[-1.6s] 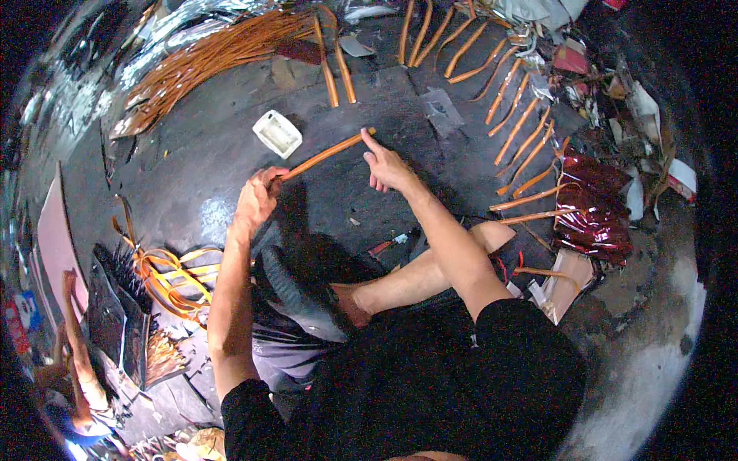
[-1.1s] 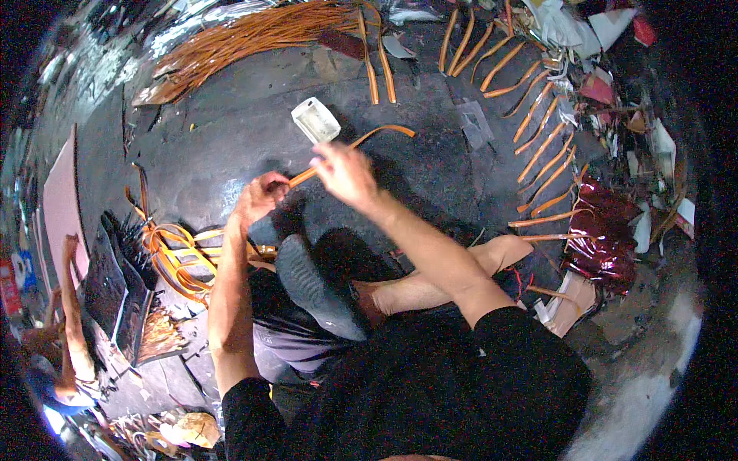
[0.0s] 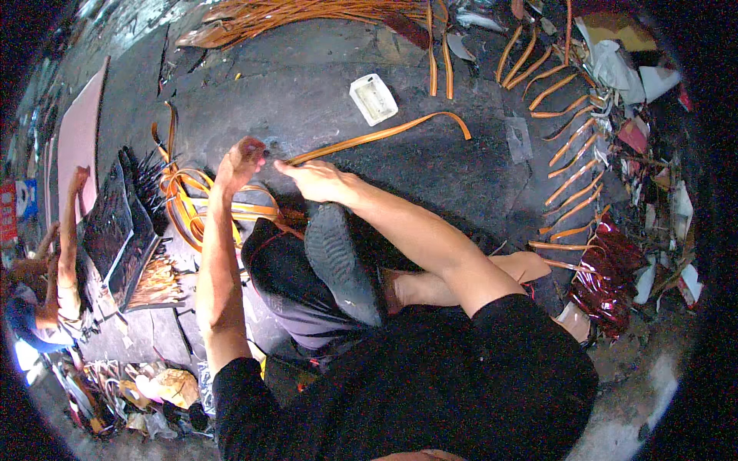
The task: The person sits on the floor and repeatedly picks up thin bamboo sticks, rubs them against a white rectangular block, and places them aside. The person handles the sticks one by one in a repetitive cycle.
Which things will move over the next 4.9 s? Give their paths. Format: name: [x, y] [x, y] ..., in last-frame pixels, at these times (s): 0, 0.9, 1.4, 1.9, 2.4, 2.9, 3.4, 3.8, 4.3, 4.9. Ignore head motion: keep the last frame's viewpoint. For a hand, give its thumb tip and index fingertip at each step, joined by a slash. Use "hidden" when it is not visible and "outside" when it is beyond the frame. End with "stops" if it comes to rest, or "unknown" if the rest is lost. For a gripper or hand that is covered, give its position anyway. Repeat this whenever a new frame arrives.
thin orange strip: [375, 136] [618, 209] [618, 301] [563, 308] stops
thin orange strip: hidden hidden hidden hidden hidden hidden [179, 233] [372, 158] [404, 140] [389, 144]
left hand: [263, 152]/[266, 149] [600, 179]/[596, 166] [625, 315]/[623, 315] [555, 275]/[551, 264] [364, 120]/[370, 105] [205, 166]/[192, 170] [158, 193]/[161, 200] [281, 168]/[280, 168] [324, 147]/[324, 147] [330, 157]/[338, 149]
right hand: [301, 186]/[279, 167] [406, 187]/[409, 172] [432, 217]/[432, 203] [437, 250]/[435, 232] [436, 206]/[437, 184] [438, 207]/[437, 189] [391, 191]/[385, 160] [386, 157]/[363, 133] [467, 137]/[474, 121] [370, 125]/[382, 101]

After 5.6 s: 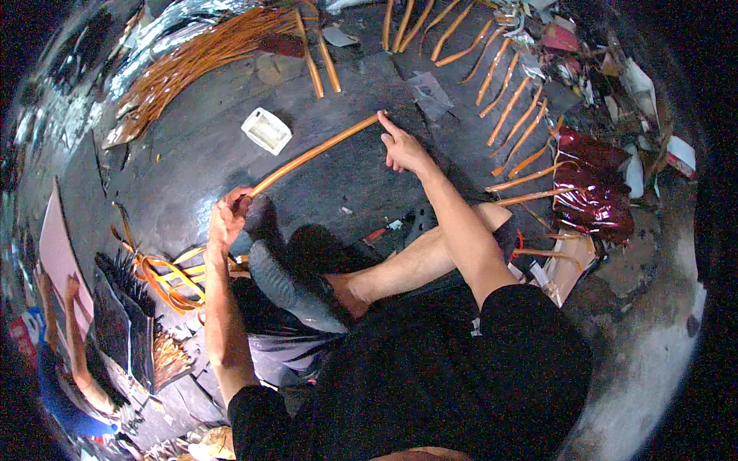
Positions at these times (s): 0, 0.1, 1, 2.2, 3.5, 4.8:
thin orange strip: [315, 151] [312, 153] [294, 161] [294, 162] [605, 298] hidden
left hand: [247, 201]/[250, 194] [245, 203]/[250, 196] [248, 198]/[251, 189] [234, 205]/[231, 194] [566, 282]/[565, 278] [160, 256]/[154, 258]
right hand: [383, 138]/[380, 115] [364, 148]/[357, 127] [340, 137]/[341, 108] [281, 205]/[266, 198] [305, 182]/[304, 170] [357, 204]/[350, 186]

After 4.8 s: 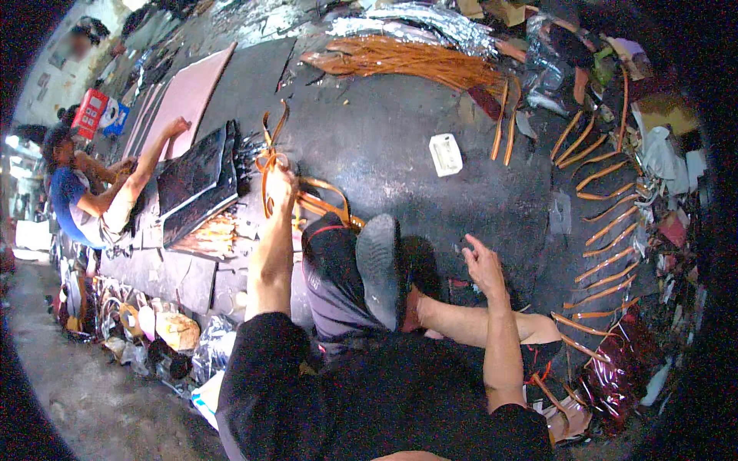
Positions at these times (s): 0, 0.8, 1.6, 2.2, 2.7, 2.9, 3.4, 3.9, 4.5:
thin orange strip: [268, 190] [413, 191] [438, 196] [453, 190] [430, 190] [423, 188] [418, 187] [445, 187] [535, 197]
left hand: [288, 165]/[280, 163] [363, 180]/[365, 181] [414, 194]/[419, 190] [411, 189]/[417, 187] [357, 182]/[361, 182] [348, 178]/[349, 178] [330, 160]/[335, 158] [365, 182]/[371, 175] [526, 190]/[520, 175]
right hand: [466, 251]/[469, 235] [448, 201]/[442, 180] [436, 175]/[449, 158] [502, 214]/[513, 198] [407, 213]/[402, 182] [394, 207]/[378, 180] [353, 188]/[339, 179] [472, 247]/[472, 234] [436, 221]/[439, 218]

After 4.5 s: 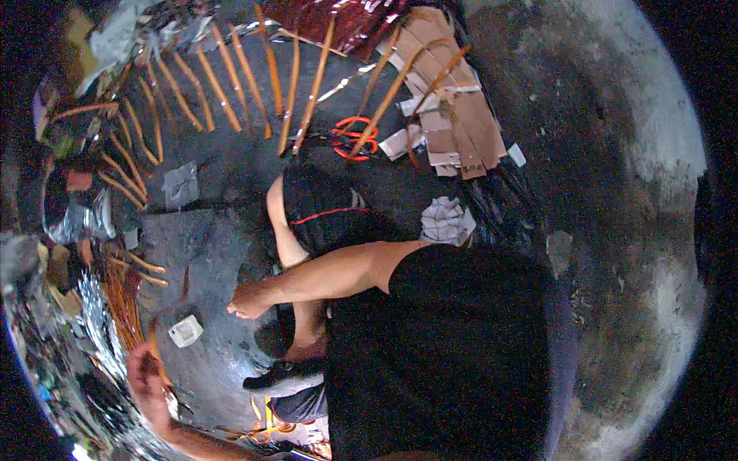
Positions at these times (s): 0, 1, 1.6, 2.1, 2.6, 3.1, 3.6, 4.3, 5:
thin orange strip: [155, 328] [462, 116] hidden hidden hidden hidden hidden [428, 145] [428, 145]
thin orange strip: hidden hidden hidden [264, 416] [230, 427] [197, 345] [203, 334] [192, 316] [208, 336]
left hand: [154, 373]/[150, 350] [409, 186]/[404, 180] [230, 385]/[223, 381] [255, 402]/[249, 401] [235, 413]/[234, 412] [220, 357]/[226, 355] [217, 330]/[220, 328] [220, 342]/[211, 328] [232, 369]/[230, 361]
right hand: [239, 314]/[236, 309] [242, 317]/[234, 311] [249, 317]/[237, 314] [248, 299]/[237, 297] [227, 385]/[208, 382] [199, 292]/[190, 294] [199, 336]/[182, 324] [205, 250]/[191, 239] [243, 331]/[219, 334]

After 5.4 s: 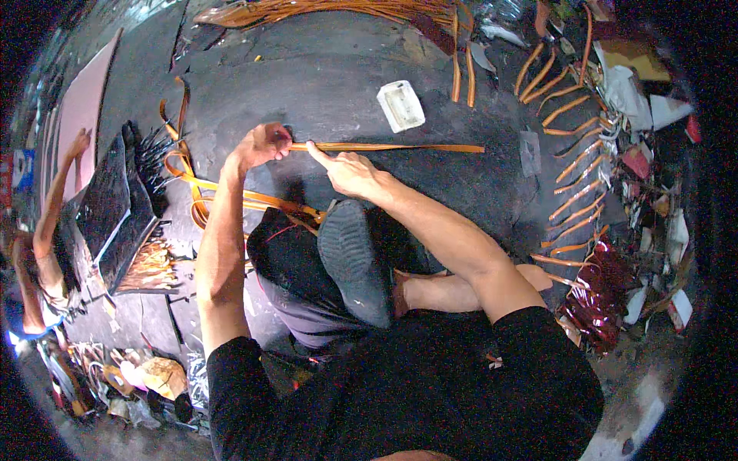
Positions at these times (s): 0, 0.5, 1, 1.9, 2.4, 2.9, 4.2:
thin orange strip: [375, 148] [376, 147] [406, 142] [564, 49] [529, 68] [514, 91] [514, 91]
left hand: [287, 142]/[287, 143] [260, 125]/[265, 124] [306, 149]/[311, 144] [610, 13]/[602, 13] [499, 96]/[494, 85] [287, 61]/[289, 31] [195, 162]/[185, 167]
right hand: [338, 173]/[312, 143] [292, 163]/[273, 148] [452, 198]/[445, 183] [444, 184]/[445, 169] [451, 181]/[453, 165] [457, 186]/[456, 169] [438, 198]/[433, 186]

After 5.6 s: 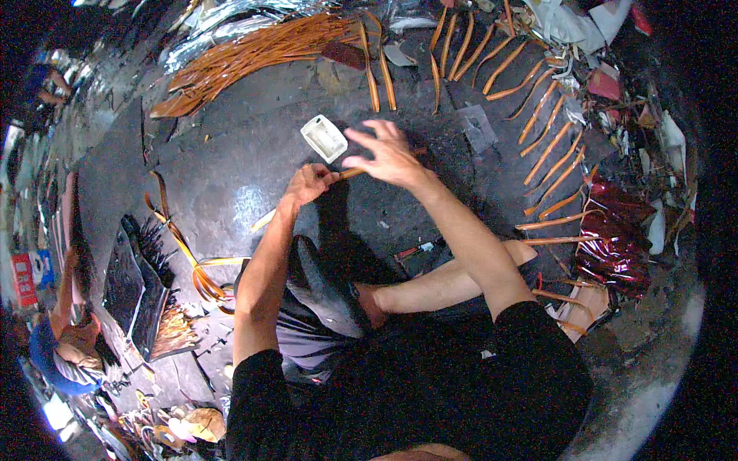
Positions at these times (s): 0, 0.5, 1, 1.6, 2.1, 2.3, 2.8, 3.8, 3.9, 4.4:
thin orange strip: [346, 174] [341, 173] [366, 166] [332, 175] [328, 173] [328, 173] [337, 170] [320, 179] stops
left hand: [335, 175]/[327, 180] [336, 176]/[336, 176] [333, 173]/[331, 179] [302, 188]/[306, 188] [309, 182]/[314, 176] [302, 187]/[308, 179] [293, 190]/[297, 184] [252, 209]/[252, 207] stops
right hand: [351, 162]/[354, 132] [328, 160]/[341, 147] [416, 174]/[418, 151] [338, 167]/[342, 128] [318, 165]/[325, 135] [324, 156]/[337, 146] [340, 197]/[337, 169] [324, 162]/[331, 132] [320, 165]/[327, 132] [328, 182]/[321, 161]

